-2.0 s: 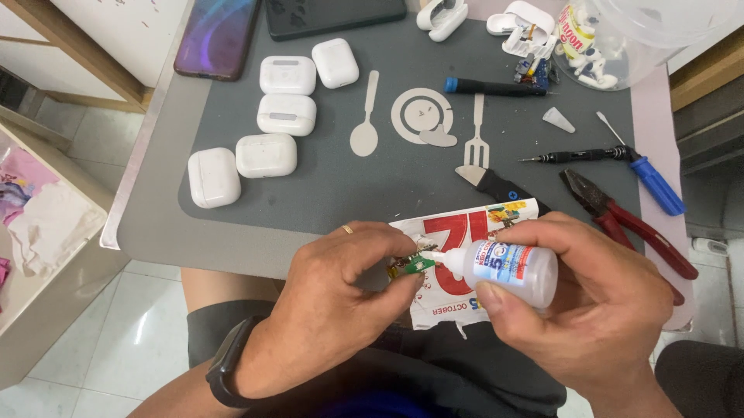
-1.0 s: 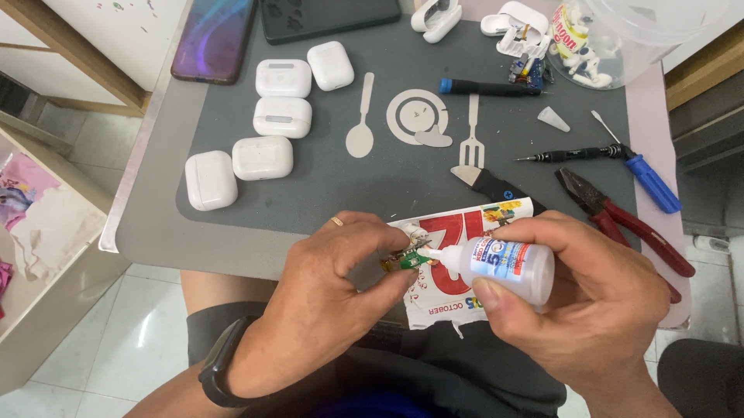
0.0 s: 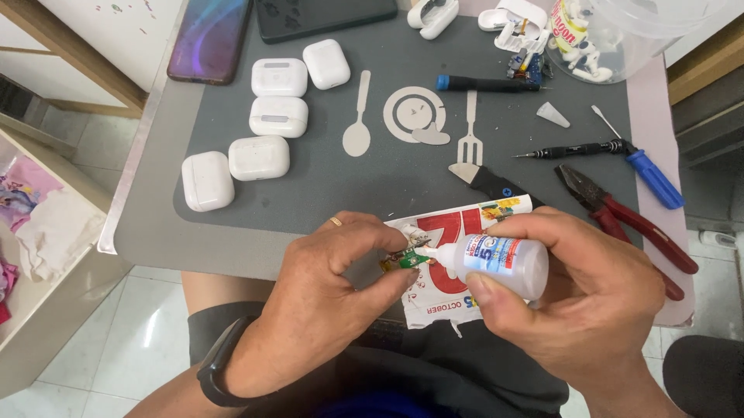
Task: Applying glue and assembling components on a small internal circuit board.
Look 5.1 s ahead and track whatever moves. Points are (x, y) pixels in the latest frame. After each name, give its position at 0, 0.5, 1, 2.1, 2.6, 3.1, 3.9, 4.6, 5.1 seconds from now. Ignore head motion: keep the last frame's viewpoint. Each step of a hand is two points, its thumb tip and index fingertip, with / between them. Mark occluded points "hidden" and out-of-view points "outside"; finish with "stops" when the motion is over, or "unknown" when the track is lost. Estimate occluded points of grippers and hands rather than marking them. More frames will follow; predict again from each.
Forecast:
white super glue bottle: (496, 261) (495, 261) (502, 260) (501, 260) (503, 261) (505, 258) (518, 256) (530, 253) (502, 264)
left hand: (411, 274)/(404, 252) (412, 275)/(405, 254) (414, 274)/(409, 252) (414, 275)/(410, 254) (414, 275)/(411, 254) (416, 275)/(408, 258) (418, 277)/(410, 258) (415, 274)/(411, 227) (416, 276)/(409, 214)
right hand: (469, 268)/(498, 231) (468, 267)/(496, 232) (474, 268)/(501, 232) (475, 267)/(502, 236) (476, 266)/(501, 236) (483, 267)/(508, 234) (502, 261)/(524, 227) (519, 260)/(533, 230) (483, 277)/(504, 237)

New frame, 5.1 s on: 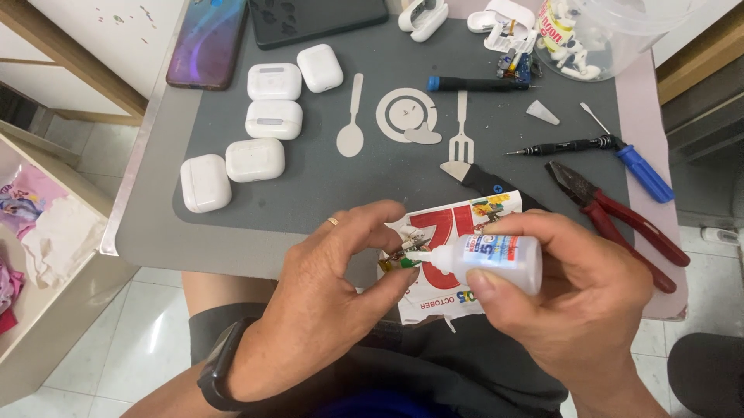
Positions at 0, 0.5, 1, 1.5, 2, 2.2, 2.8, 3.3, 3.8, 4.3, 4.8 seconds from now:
white super glue bottle: (491, 259) (485, 262) (492, 259) (488, 257) (506, 256) (503, 256) (507, 254) (503, 254) (495, 260) (503, 255) (501, 249)
left hand: (408, 273)/(400, 212) (408, 275)/(400, 220) (410, 275)/(398, 227) (407, 276)/(402, 228) (408, 274)/(403, 227) (411, 275)/(404, 226) (409, 277)/(404, 223) (409, 270)/(401, 223) (406, 263)/(403, 213) (408, 264)/(402, 211) (405, 257)/(403, 212)
right hand: (472, 272)/(492, 232) (463, 273)/(484, 237) (470, 269)/(495, 232) (469, 269)/(491, 231) (489, 264)/(512, 225) (483, 267)/(505, 229) (484, 263)/(508, 226) (484, 263)/(507, 226) (473, 267)/(498, 229) (474, 264)/(504, 225) (475, 261)/(502, 223)

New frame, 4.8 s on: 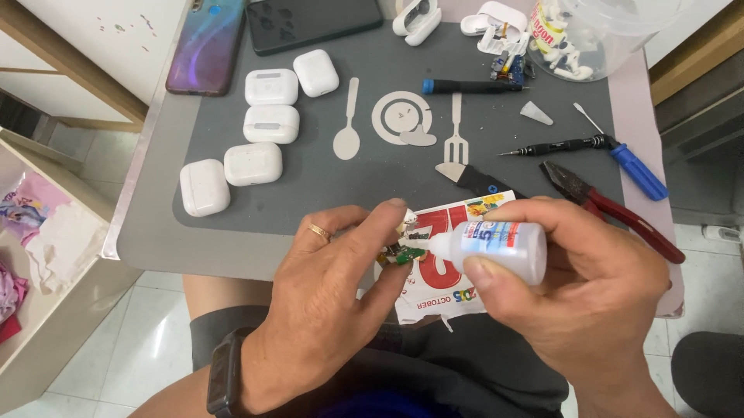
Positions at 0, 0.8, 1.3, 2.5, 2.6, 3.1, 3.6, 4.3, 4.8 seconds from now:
white super glue bottle: (493, 246) (495, 250) (509, 246) (510, 247) (519, 246) (520, 243) (496, 252) (565, 238) (608, 255)
green circuit board assembly with battery: (402, 251) (415, 239) (419, 237) (420, 240) (420, 241) (420, 241) (420, 241) (406, 246) (410, 247)
left hand: (400, 255)/(396, 211) (409, 242)/(405, 217) (415, 244)/(403, 220) (415, 251)/(403, 221) (418, 251)/(402, 222) (410, 252)/(401, 220) (408, 250)/(400, 220) (396, 263)/(370, 176) (403, 261)/(381, 186)
right hand: (467, 258)/(493, 221) (467, 262)/(491, 224) (485, 253)/(510, 219) (488, 255)/(512, 219) (490, 254)/(514, 219) (490, 255)/(514, 217) (475, 263)/(498, 224) (554, 249)/(571, 211) (576, 271)/(616, 229)

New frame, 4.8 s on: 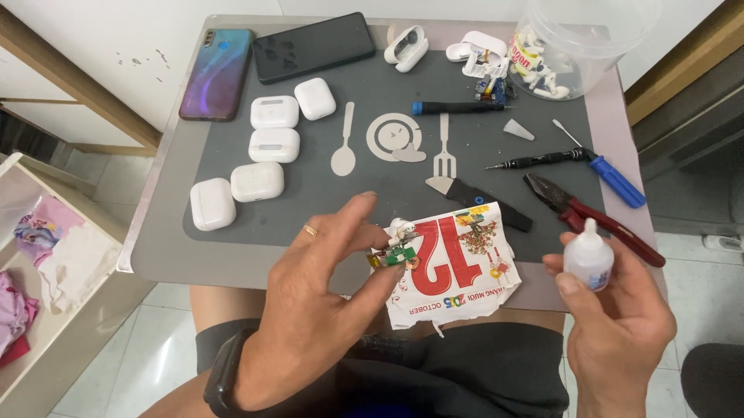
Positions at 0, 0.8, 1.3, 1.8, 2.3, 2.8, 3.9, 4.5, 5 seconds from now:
white super glue bottle: (588, 260) (555, 272) (561, 272) stops
green circuit board assembly with battery: (398, 253) (395, 252) (407, 273) (396, 269) (400, 252) (391, 256) (382, 264) (383, 247) (377, 254)
left hand: (392, 267)/(370, 198) (388, 268)/(371, 196) (389, 280)/(400, 226) (382, 271)/(389, 236) (404, 283)/(371, 251) (373, 255)/(377, 240) (378, 248)/(386, 249) (383, 310)/(344, 205) (369, 270)/(370, 234)
right hand: (560, 276)/(594, 235) (530, 285)/(576, 258) (449, 291)/(438, 272) (416, 272)/(406, 282) (425, 251)/(431, 281) (411, 253)/(410, 277) (398, 256)/(393, 276) (407, 242)/(432, 284) (400, 247)/(407, 274)

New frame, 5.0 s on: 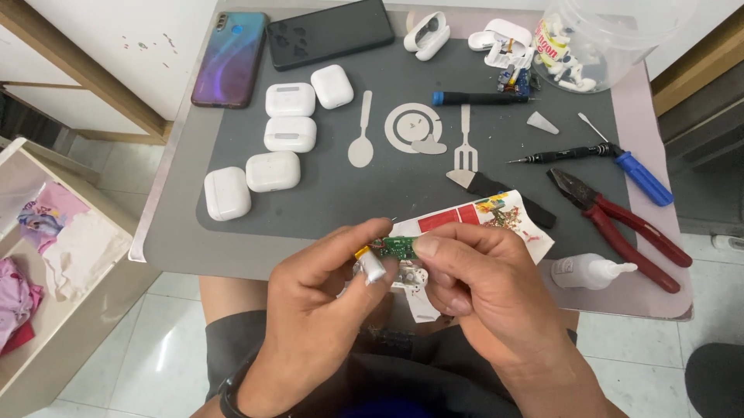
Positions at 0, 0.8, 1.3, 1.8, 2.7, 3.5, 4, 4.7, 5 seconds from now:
green circuit board assembly with battery: (398, 250) (402, 259) (399, 268) (411, 253) (423, 254) stops
left hand: (390, 266)/(390, 229) (390, 277)/(394, 239) (390, 278)/(398, 264) (401, 256)/(406, 269) (421, 257)/(425, 280) (422, 255)/(430, 276) (424, 257)/(428, 278) (420, 256)/(422, 282) (418, 258)/(423, 281)
right hand: (421, 243)/(428, 270) (452, 236)/(469, 208) (433, 264)/(415, 242) (451, 251)/(434, 251) (441, 261)/(442, 240) (445, 264)/(445, 236) (440, 271)/(448, 236) (445, 264)/(443, 235) (443, 267)/(454, 233)

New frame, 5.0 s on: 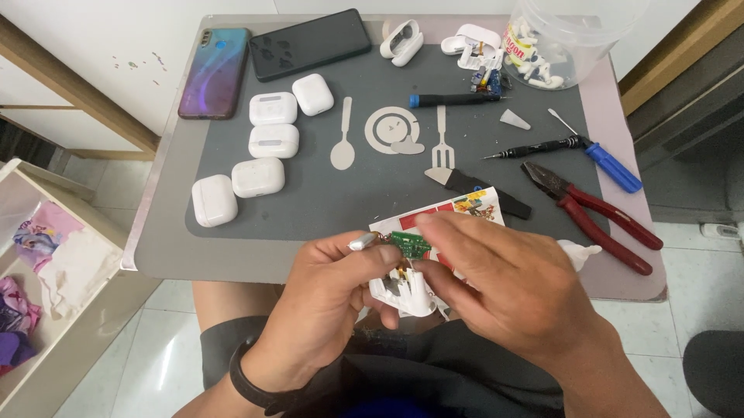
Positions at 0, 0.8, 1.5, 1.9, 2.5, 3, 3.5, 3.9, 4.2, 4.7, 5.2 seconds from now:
green circuit board assembly with battery: (407, 246) (416, 264) (412, 283) (410, 286) (402, 289) (405, 255) (397, 243) (388, 245) (394, 251) (399, 258) (403, 264)
left hand: (399, 252)/(404, 274) (405, 274)/(414, 266) (400, 278)/(409, 238) (373, 311)/(383, 243) (382, 292)/(387, 256) (378, 280)/(371, 228) (360, 247)/(374, 257) (345, 246)/(369, 256) (379, 263)/(378, 257) (394, 277)/(378, 244) (406, 281)/(378, 256)
right hand: (422, 258)/(429, 225) (426, 276)/(419, 261) (437, 286)/(440, 274) (438, 284)/(438, 284) (435, 282)/(435, 277) (426, 263)/(422, 266) (420, 243)/(439, 279) (414, 243)/(408, 267) (415, 256)/(419, 281) (422, 272)/(421, 316) (429, 283)/(427, 323)

